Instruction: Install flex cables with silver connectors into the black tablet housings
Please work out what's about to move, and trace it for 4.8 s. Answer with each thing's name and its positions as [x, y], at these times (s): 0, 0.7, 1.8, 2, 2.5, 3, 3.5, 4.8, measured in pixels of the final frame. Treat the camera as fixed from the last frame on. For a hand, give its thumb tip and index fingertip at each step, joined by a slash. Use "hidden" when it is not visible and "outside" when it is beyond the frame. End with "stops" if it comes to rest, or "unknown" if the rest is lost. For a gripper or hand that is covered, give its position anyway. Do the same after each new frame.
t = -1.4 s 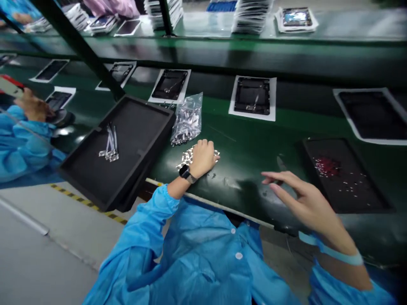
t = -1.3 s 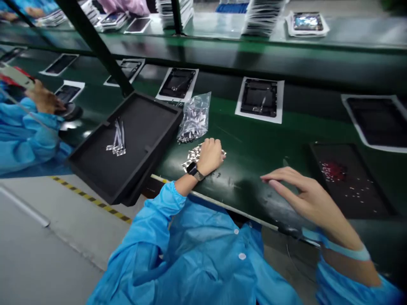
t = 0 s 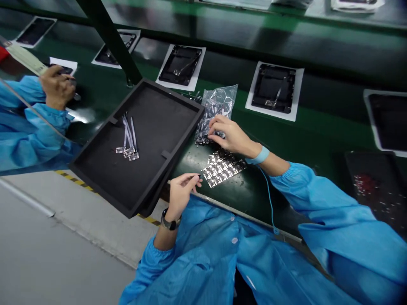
thin black flex cable: [209, 137] [251, 152] [271, 190] [283, 193] [291, 204] [295, 207] [295, 209] [300, 214]
small silver connector board: [200, 177] [240, 159] [250, 176] [264, 186] [277, 202] [283, 205] [285, 206] [288, 212]
left hand: [199, 176]/[201, 176] [246, 165]/[243, 162] [260, 182]/[247, 187] [273, 195]/[258, 199] [284, 206]/[279, 213] [286, 210]/[289, 216] [288, 212]/[290, 217] [289, 215]/[294, 217]
right hand: [209, 137]/[210, 138] [247, 151]/[250, 150] [266, 184]/[263, 183] [272, 194]/[272, 194] [291, 208]/[286, 203] [294, 211]/[288, 207] [294, 214]/[290, 210] [303, 217]/[300, 218]

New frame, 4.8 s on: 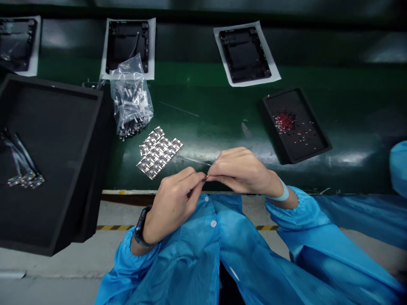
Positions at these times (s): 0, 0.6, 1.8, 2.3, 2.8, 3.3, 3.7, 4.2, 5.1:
black tablet housing on white sheet: [245, 54] [245, 54] [220, 54] [229, 88] [232, 135] stops
thin black flex cable: [211, 177] [212, 172] [162, 158] [183, 140] [214, 143] [216, 142] [221, 148] [223, 151] [210, 155]
small silver connector board: [203, 179] [203, 173] [135, 158] [138, 134] [186, 119] [192, 117] [205, 121] [217, 128] [219, 135]
tiny part with red and black wires: hidden hidden hidden hidden hidden [288, 115] [297, 117] [233, 127] [224, 136]
left hand: [204, 182]/[210, 182] [201, 177]/[207, 180] [138, 158]/[136, 152] [141, 139]/[135, 131] [188, 125]/[185, 116] [195, 121]/[192, 114] [208, 125]/[206, 115] [221, 132]/[222, 124] [220, 135]/[221, 132]
right hand: [208, 180]/[211, 181] [208, 175]/[211, 178] [240, 61]/[249, 61] [248, 99]/[249, 107] [271, 150]/[267, 147] [289, 116]/[288, 117] [302, 115]/[299, 114] [235, 128]/[233, 132] [227, 138]/[224, 141]

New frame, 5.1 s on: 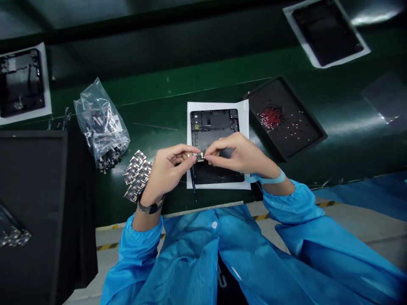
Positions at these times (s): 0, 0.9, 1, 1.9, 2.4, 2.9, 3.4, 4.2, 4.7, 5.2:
thin black flex cable: [193, 182] [187, 188] [188, 188] [191, 182] [192, 183] [194, 174] [218, 132] [226, 137] [224, 139] [223, 140]
small silver connector board: [199, 157] [200, 159] [200, 160] [197, 155] [197, 158] [194, 152] [189, 143] [222, 160] [222, 162] [223, 165]
left hand: [199, 158]/[201, 153] [200, 158]/[206, 155] [200, 158]/[206, 155] [199, 154]/[202, 149] [202, 156]/[203, 151] [195, 153]/[196, 145] [196, 151]/[189, 142] [226, 167]/[221, 159] [234, 166]/[229, 160] [238, 169]/[231, 164]
right hand: [207, 159]/[206, 162] [208, 161]/[208, 166] [208, 160]/[208, 166] [204, 155]/[205, 159] [204, 158]/[206, 161] [218, 141]/[216, 145] [230, 162]/[234, 161] [234, 165]/[231, 160] [236, 169]/[236, 154] [238, 168]/[238, 153]

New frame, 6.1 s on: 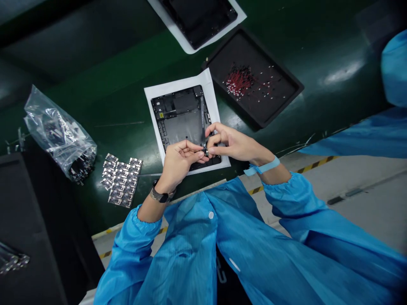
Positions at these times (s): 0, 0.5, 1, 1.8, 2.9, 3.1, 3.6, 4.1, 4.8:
black tablet housing on white sheet: [186, 127] [186, 127] [188, 132] [188, 128] [96, 53] stops
black tablet housing on white sheet: [198, 19] [198, 19] [198, 19] [159, 19] [197, 129] [186, 135] stops
thin black flex cable: [203, 120] [203, 124] [89, 62] [89, 62] [89, 62] [89, 62] [89, 62] hidden hidden
small silver connector board: [205, 150] [204, 152] [105, 72] stops
panel of silver connector boards: [125, 182] [125, 182] [125, 182] [125, 182] [125, 182] [126, 187] [120, 191] [116, 190] [127, 186]
thin grey flex cable: hidden hidden hidden hidden [166, 173] [166, 173] [116, 180] outside outside
left hand: [209, 153]/[202, 151] [209, 153]/[203, 151] [166, 125]/[164, 119] [147, 86]/[147, 88] [24, 96]/[27, 88] [128, 205]/[110, 193] [128, 217]/[121, 208] [132, 212]/[117, 210] [104, 197]/[109, 195]
right hand: [208, 153]/[207, 139] [206, 154]/[208, 143] [224, 33]/[230, 57] [190, 28]/[202, 16] [224, 143]/[223, 137] [204, 160]/[186, 143] [134, 169]/[138, 170] [118, 194]/[126, 195] [121, 185]/[123, 180]

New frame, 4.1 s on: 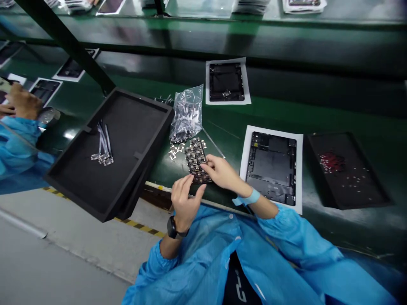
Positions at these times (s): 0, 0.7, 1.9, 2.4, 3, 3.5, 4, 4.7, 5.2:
panel of silver connector boards: [198, 162] [195, 165] [193, 163] [193, 162] [193, 161] [191, 162] [189, 163] [192, 163] [194, 161]
left hand: [200, 185]/[195, 175] [184, 160]/[185, 161] [183, 160]/[185, 160] [180, 158]/[181, 159] [182, 153]/[180, 157] [181, 154]/[179, 158] [177, 156]/[178, 158] [171, 158]/[173, 161] [171, 164]/[172, 155]
right hand: [201, 166]/[206, 170] [196, 161]/[199, 159] [196, 154]/[200, 157] [194, 150]/[196, 152] [192, 149]/[197, 151] [186, 152]/[189, 153] [184, 153]/[188, 155] [188, 150]/[191, 152] [212, 128]/[211, 130]

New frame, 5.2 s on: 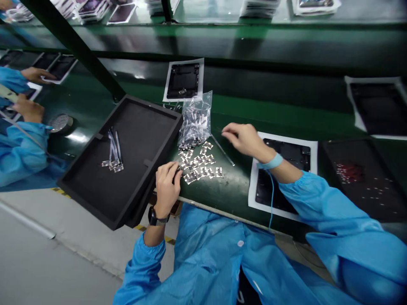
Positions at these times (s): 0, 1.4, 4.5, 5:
thin grey flex cable: [223, 151] [224, 134] [224, 151] [224, 151]
left hand: [180, 172]/[181, 162] [217, 131]/[218, 130] [124, 177]/[125, 174] [117, 164]/[113, 163]
right hand: [221, 135]/[220, 137] [232, 139]/[231, 139] unknown

